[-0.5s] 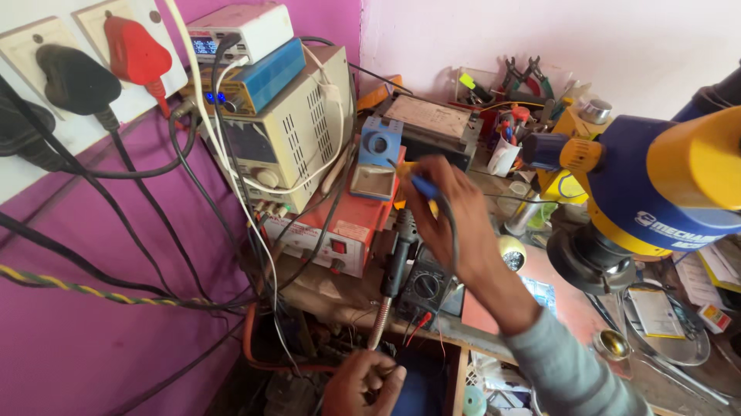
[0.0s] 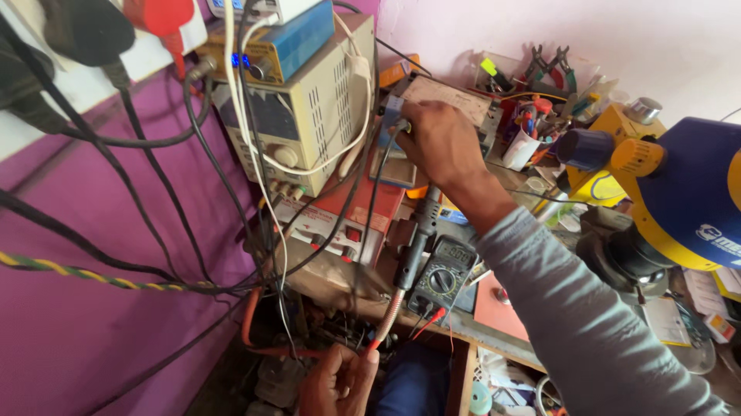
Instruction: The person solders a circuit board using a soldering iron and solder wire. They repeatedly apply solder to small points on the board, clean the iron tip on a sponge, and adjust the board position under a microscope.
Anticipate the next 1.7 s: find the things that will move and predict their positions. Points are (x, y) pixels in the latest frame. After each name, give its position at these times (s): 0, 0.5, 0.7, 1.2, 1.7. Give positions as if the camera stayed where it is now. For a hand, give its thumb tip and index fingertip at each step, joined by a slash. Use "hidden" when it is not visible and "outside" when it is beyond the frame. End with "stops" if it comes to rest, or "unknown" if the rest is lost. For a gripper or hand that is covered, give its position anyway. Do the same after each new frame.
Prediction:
left hand: (372, 353)/(352, 381) (374, 353)/(365, 373) (386, 360)/(379, 376) (479, 383)/(479, 356) (501, 408)/(498, 380)
right hand: (396, 131)/(406, 121) (409, 148)/(400, 120) (432, 220)/(438, 196) outside outside

